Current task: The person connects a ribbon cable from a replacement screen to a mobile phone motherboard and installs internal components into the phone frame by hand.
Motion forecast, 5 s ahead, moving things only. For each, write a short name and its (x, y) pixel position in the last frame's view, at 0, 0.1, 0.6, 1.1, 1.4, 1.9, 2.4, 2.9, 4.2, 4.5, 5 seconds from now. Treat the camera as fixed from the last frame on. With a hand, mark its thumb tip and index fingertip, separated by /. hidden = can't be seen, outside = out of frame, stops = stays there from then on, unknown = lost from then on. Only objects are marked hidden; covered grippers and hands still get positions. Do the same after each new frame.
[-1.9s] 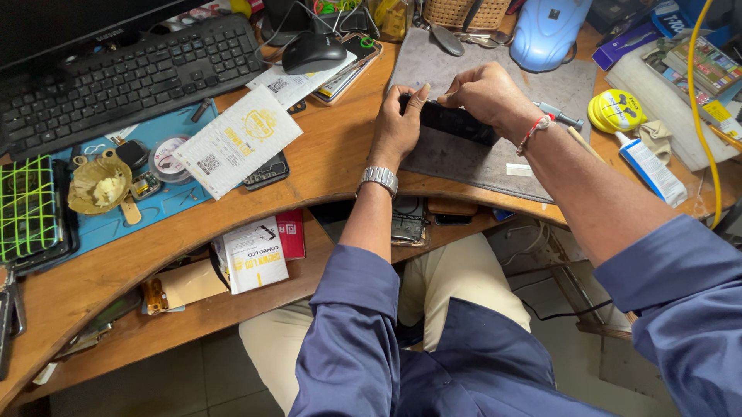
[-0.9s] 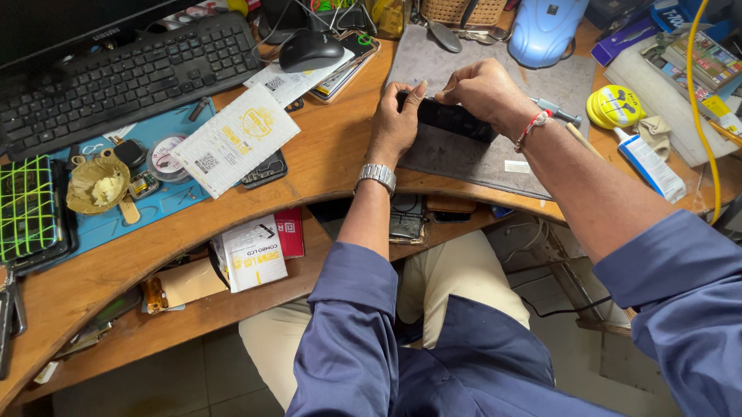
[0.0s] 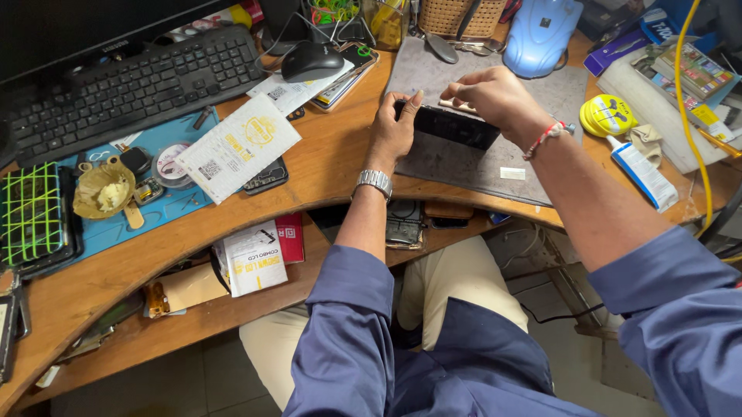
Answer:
right hand: (450, 89)/(447, 98) (448, 98)/(448, 97) (440, 106)/(445, 108) (441, 99)/(445, 101) (441, 99)/(443, 99) (444, 99)/(446, 100) (447, 99)/(441, 95) (447, 96)/(443, 90) (442, 100)/(442, 98) (439, 103)/(441, 99) (436, 103)/(438, 108)

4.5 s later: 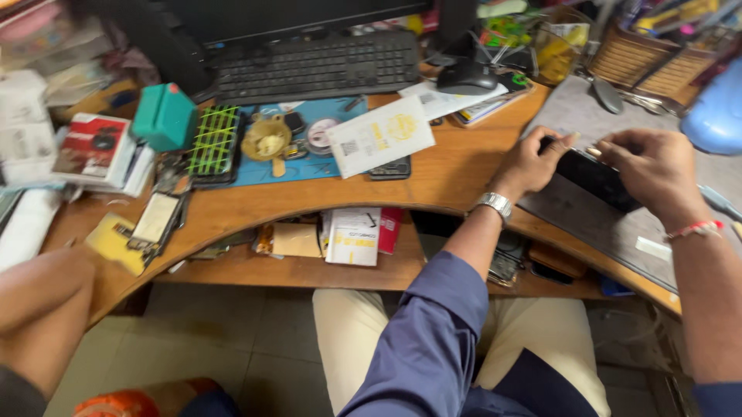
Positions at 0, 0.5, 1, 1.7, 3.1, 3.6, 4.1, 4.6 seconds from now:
right hand: (601, 148)/(604, 145) (596, 147)/(597, 153) (596, 149)/(597, 153) (597, 149)/(597, 153) (615, 146)/(611, 145) (617, 152)/(613, 154) (619, 148)/(616, 149) (621, 145)/(620, 146)

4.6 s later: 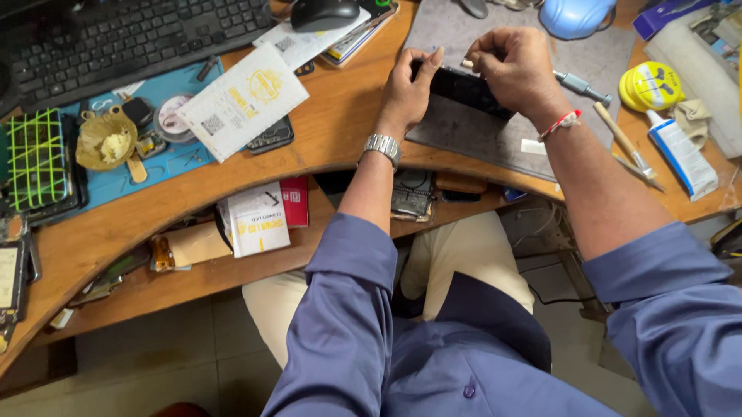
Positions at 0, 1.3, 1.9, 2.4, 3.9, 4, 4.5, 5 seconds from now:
right hand: (474, 58)/(474, 60) (471, 59)/(470, 60) (472, 57)/(469, 56) (477, 83)/(472, 72) (577, 142)/(583, 140) (560, 147)/(566, 145) (567, 148)/(572, 145) (572, 142)/(577, 141)

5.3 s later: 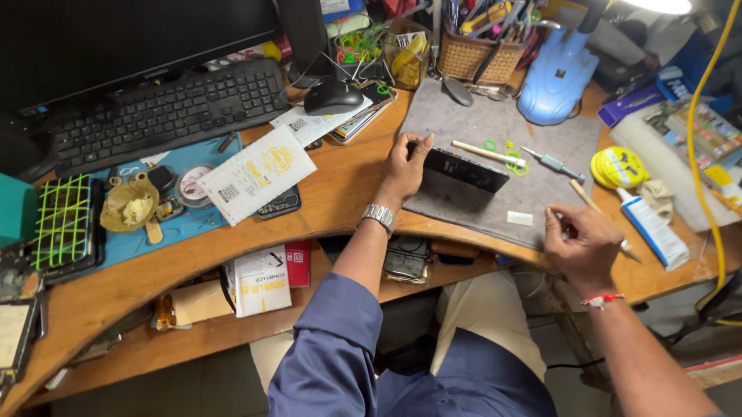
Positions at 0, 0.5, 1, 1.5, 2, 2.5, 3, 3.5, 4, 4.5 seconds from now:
right hand: (551, 211)/(555, 210) (551, 204)/(553, 207) (554, 213)/(557, 212) (552, 218)/(555, 217) (563, 228)/(565, 228) (442, 276)/(434, 281) (443, 267)/(434, 277) (440, 272)/(430, 280) (365, 317)/(359, 310) (392, 373)/(405, 389)

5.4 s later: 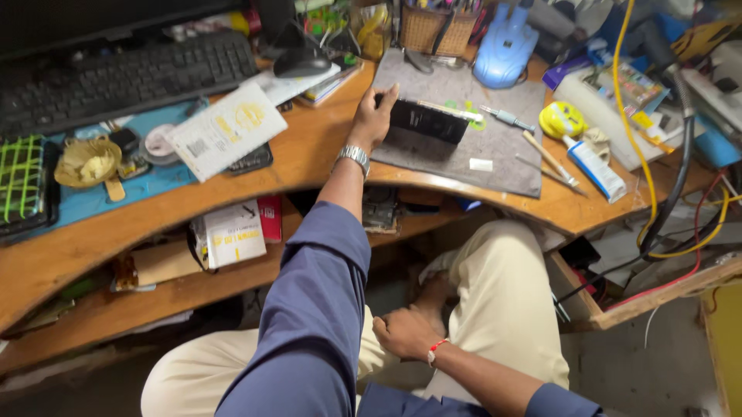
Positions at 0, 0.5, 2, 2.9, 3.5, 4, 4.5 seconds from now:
right hand: (377, 322)/(388, 339) (382, 319)/(399, 334) (369, 340)/(373, 336) (358, 328)/(359, 323) (366, 354)/(370, 353) (364, 350)/(366, 347) (365, 348)/(364, 351)

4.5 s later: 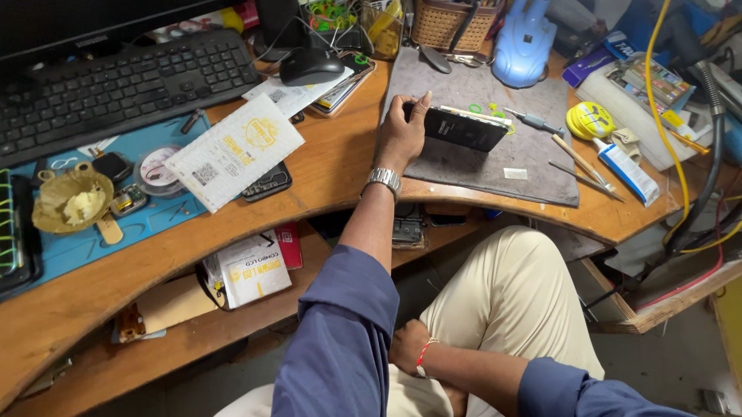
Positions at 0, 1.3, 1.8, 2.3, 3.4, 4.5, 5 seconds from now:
right hand: (401, 362)/(398, 364) (371, 366)/(353, 337) (377, 382)/(365, 369) (382, 336)/(377, 329) (378, 331)/(370, 322) (377, 330)/(369, 319) (375, 328)/(366, 317)

